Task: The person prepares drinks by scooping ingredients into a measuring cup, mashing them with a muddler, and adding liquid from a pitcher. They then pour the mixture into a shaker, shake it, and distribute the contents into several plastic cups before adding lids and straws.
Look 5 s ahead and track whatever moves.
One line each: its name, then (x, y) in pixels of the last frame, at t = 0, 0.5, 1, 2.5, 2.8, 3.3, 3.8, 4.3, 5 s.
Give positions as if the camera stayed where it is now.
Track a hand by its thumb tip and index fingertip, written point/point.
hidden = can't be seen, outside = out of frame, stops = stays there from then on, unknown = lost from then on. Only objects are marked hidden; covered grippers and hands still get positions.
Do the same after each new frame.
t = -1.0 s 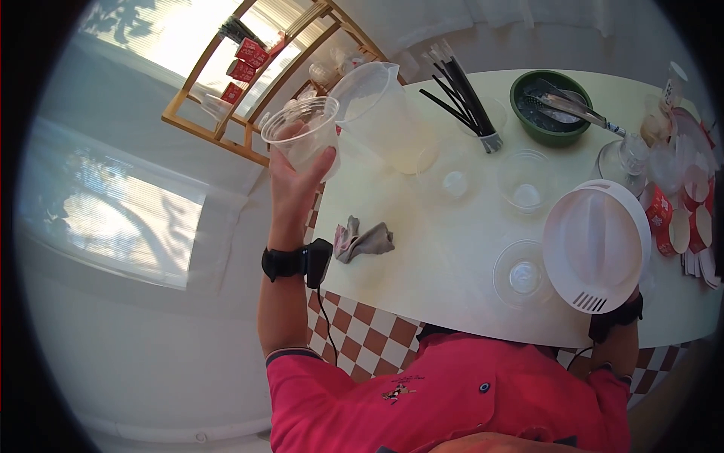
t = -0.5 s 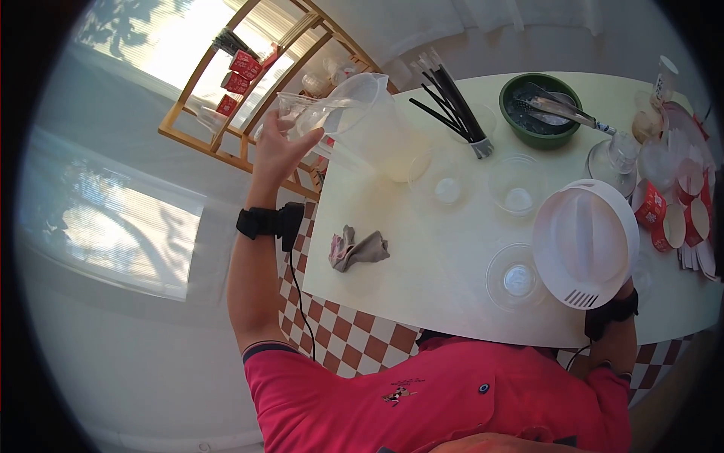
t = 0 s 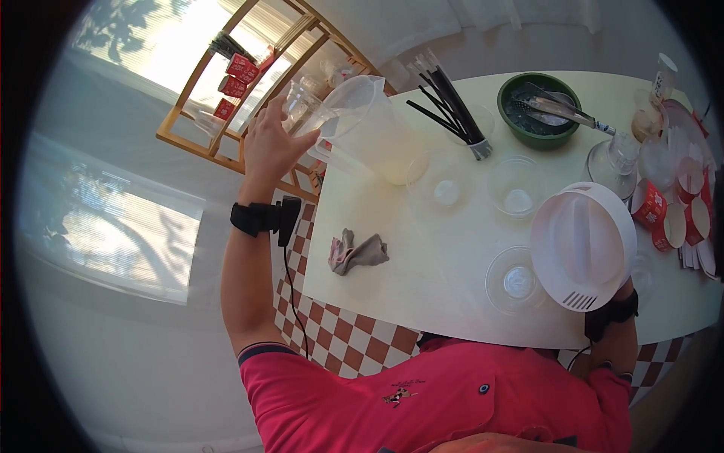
clear plastic cup: (290, 118) (296, 112) (308, 114) (322, 114) stops
left hand: (314, 134)/(285, 99) (313, 136)/(300, 96) (312, 139)/(315, 97) stops

